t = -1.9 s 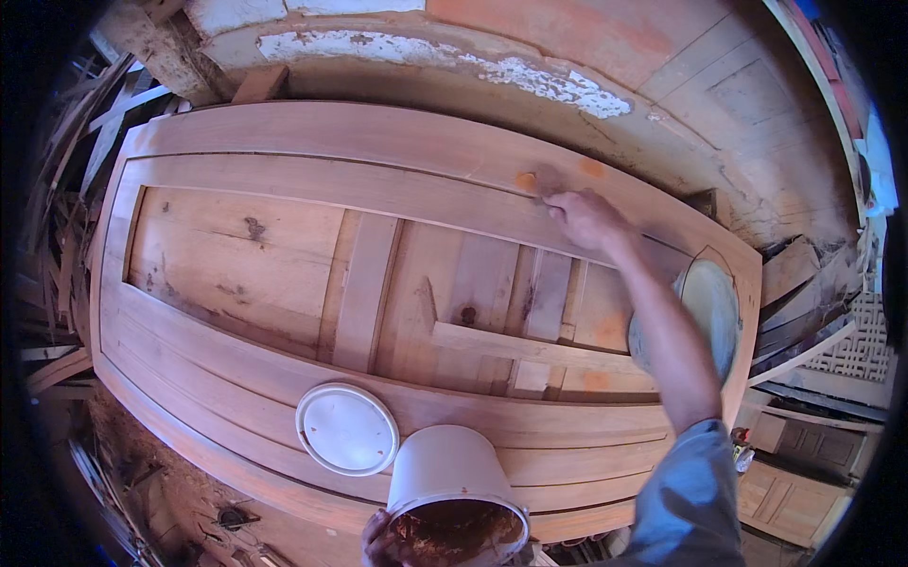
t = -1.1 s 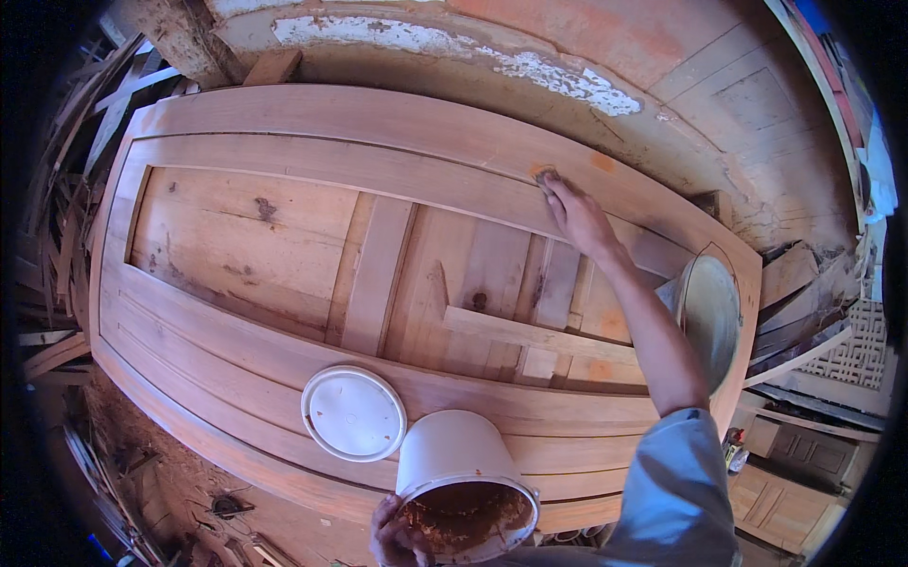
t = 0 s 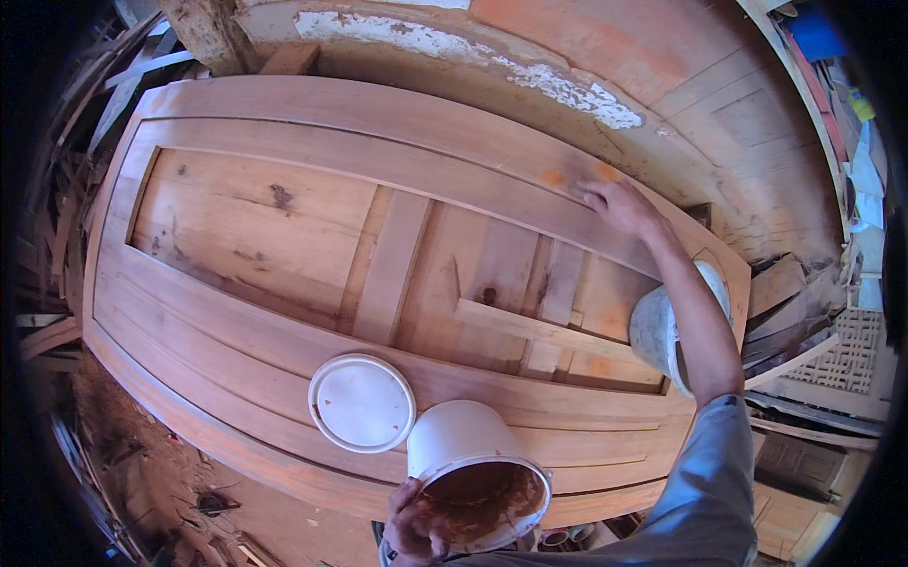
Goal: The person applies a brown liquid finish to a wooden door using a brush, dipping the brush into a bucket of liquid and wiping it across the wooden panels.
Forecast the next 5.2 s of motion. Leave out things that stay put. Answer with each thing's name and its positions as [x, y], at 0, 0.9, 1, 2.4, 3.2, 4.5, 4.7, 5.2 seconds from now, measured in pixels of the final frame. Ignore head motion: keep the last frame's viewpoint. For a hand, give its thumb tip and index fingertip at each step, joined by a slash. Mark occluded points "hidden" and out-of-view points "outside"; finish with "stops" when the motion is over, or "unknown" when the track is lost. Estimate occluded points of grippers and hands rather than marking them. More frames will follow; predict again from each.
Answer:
putty knife with wooden handle: [585, 187] [577, 480] [566, 497] [562, 542] [574, 532] [498, 493] [480, 436] [484, 444]
left hand: [443, 524]/[422, 497] [428, 503]/[409, 471] [428, 503]/[406, 470] [420, 492]/[384, 452] [383, 506]/[366, 475] [349, 510]/[336, 484] [359, 508]/[348, 482] [375, 508]/[361, 485]
right hand: [584, 197]/[573, 185] [580, 481]/[575, 479] [573, 494]/[565, 495] [557, 539]/[562, 536] [559, 547]/[571, 532] [517, 493]/[517, 484] [509, 465]/[507, 452] [507, 466]/[505, 454]

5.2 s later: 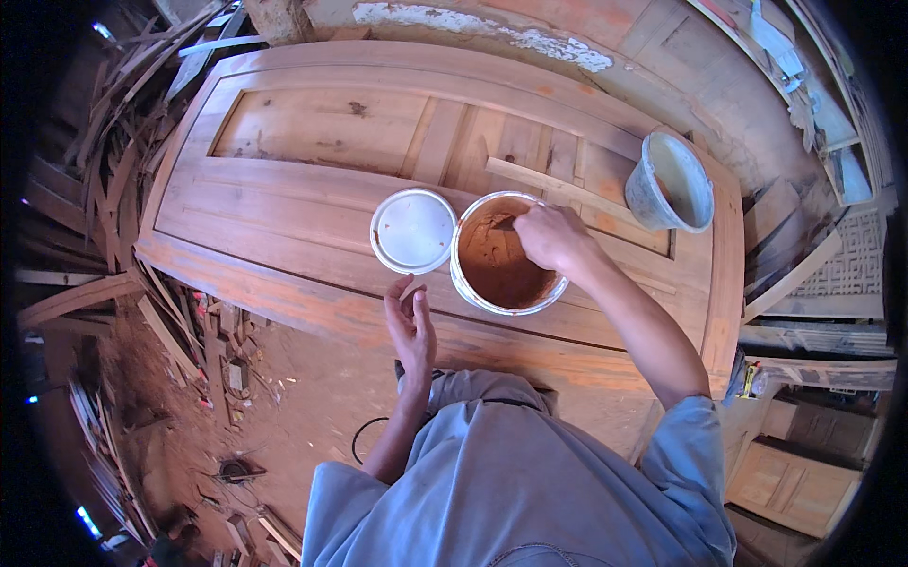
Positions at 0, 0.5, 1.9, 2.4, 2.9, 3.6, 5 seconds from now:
putty knife with wooden handle: [511, 223] [520, 265] [563, 262] [586, 324] [638, 426] [699, 451] [713, 314]
left hand: [419, 292]/[408, 278] [415, 291]/[405, 277] [419, 284]/[410, 271] [400, 292]/[401, 283] [561, 296]/[559, 288] [661, 393]/[662, 377] [614, 281]/[596, 268]
right hand: [532, 239]/[530, 240] [535, 270]/[533, 274] [583, 260]/[568, 267] [595, 339]/[583, 315] [646, 426]/[641, 418] [708, 452]/[698, 446] [709, 313]/[713, 313]

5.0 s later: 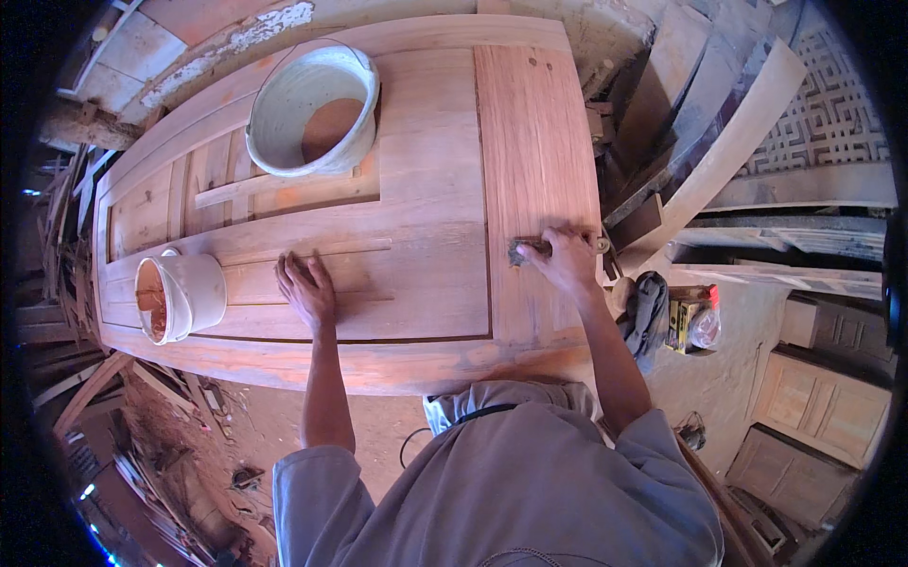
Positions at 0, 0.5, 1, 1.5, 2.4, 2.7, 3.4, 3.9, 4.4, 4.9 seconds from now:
putty knife with wooden handle: [539, 248] [537, 244] [538, 224] [538, 215] [517, 235] [521, 288] [547, 275] [552, 234] [548, 222] [549, 207]
right hand: [521, 250]/[546, 243] [523, 243]/[547, 239] [522, 224]/[547, 221] [519, 214]/[545, 210] [521, 249]/[517, 228] [536, 293]/[528, 274] [554, 285]/[548, 274] [535, 240]/[556, 234] [535, 231]/[554, 222] [532, 214]/[555, 206]

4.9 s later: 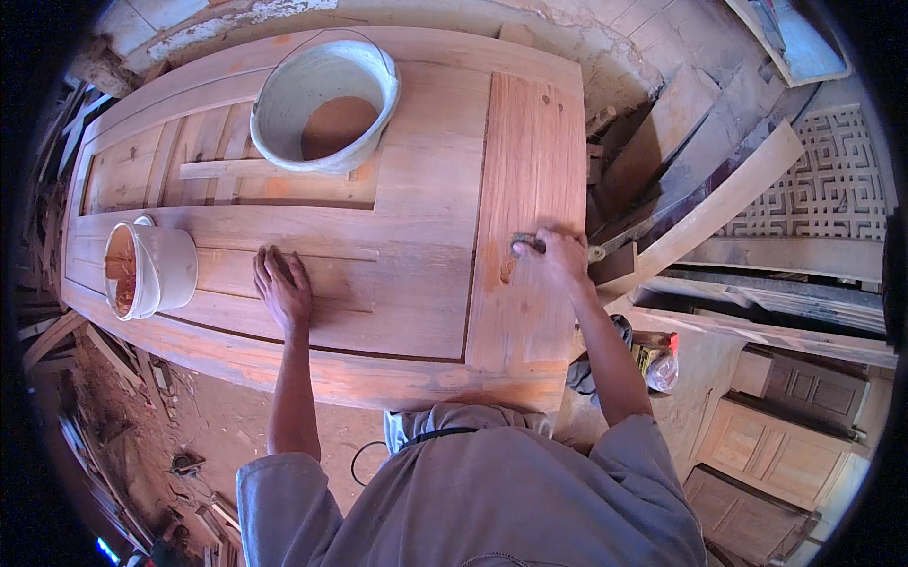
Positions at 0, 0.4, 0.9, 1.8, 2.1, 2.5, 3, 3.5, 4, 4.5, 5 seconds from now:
putty knife with wooden handle: [535, 244] [538, 228] [548, 216] [512, 313] [552, 270] [536, 221] [553, 203] [515, 224] [531, 248] [514, 237] [516, 223]
right hand: [518, 248]/[540, 243] [519, 236]/[542, 231] [531, 221]/[555, 218] [514, 322]/[511, 308] [548, 278]/[548, 258] [523, 220]/[542, 220] [549, 203]/[559, 195] [518, 230]/[516, 227] [533, 249]/[536, 243] [503, 236]/[524, 238] [505, 219]/[524, 220]

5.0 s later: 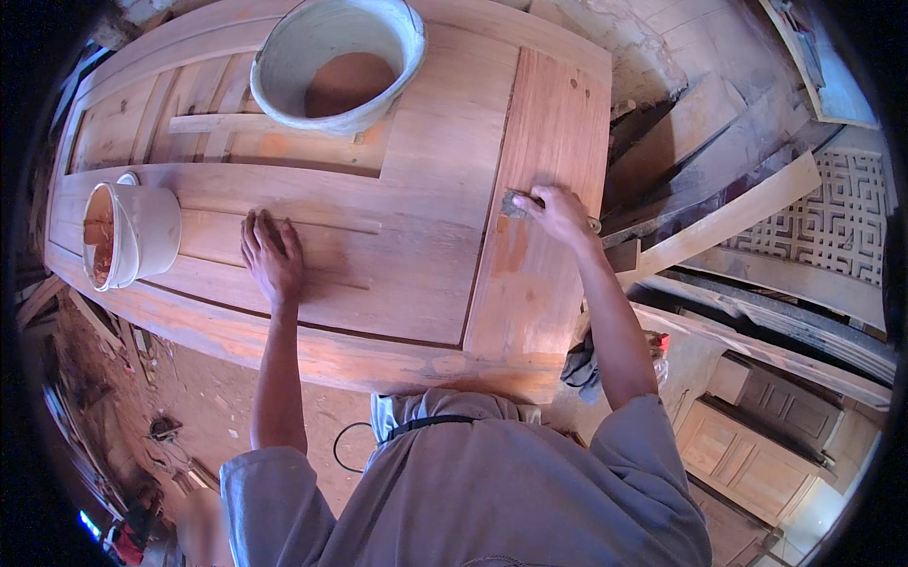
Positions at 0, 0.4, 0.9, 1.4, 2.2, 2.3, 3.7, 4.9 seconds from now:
putty knife with wooden handle: [528, 206] [534, 195] [561, 197] [511, 223] [563, 273] [563, 272] [568, 201] [577, 185]
right hand: [517, 200]/[535, 203] [524, 190]/[540, 195] [548, 195]/[556, 180] [512, 224]/[512, 220] [563, 273]/[568, 276] [562, 270]/[568, 273] [555, 203]/[573, 203] [565, 183]/[583, 188]

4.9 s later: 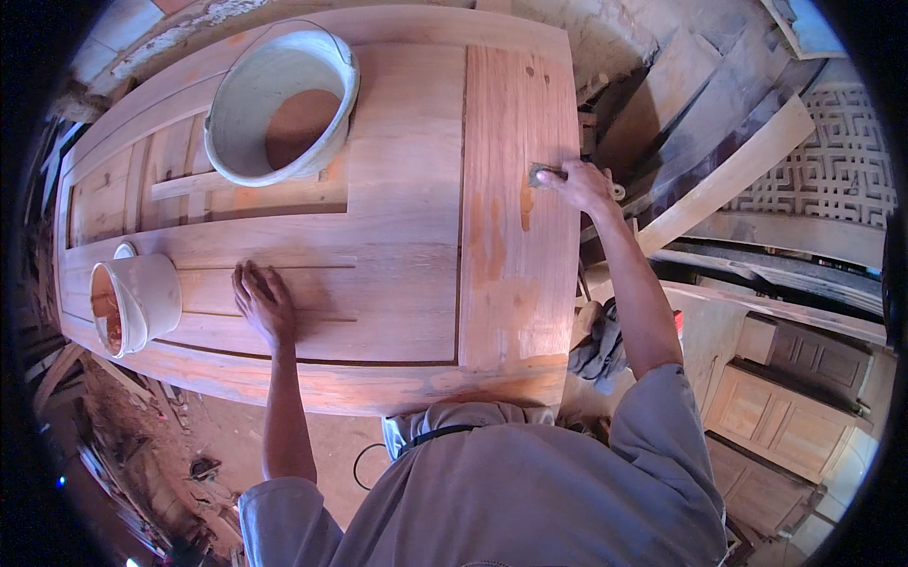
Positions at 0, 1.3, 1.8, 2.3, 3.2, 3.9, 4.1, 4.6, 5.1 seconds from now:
putty knife with wooden handle: [553, 176] [539, 260] [563, 179] [550, 166] [560, 135] [543, 138] [552, 131] [537, 135] [532, 153]
right hand: [539, 176]/[562, 177] [543, 256]/[533, 247] [559, 181]/[567, 180] [538, 170]/[555, 167] [550, 139]/[568, 140] [532, 140]/[555, 143] [546, 132]/[569, 133] [540, 141]/[541, 131] [538, 166]/[540, 163]

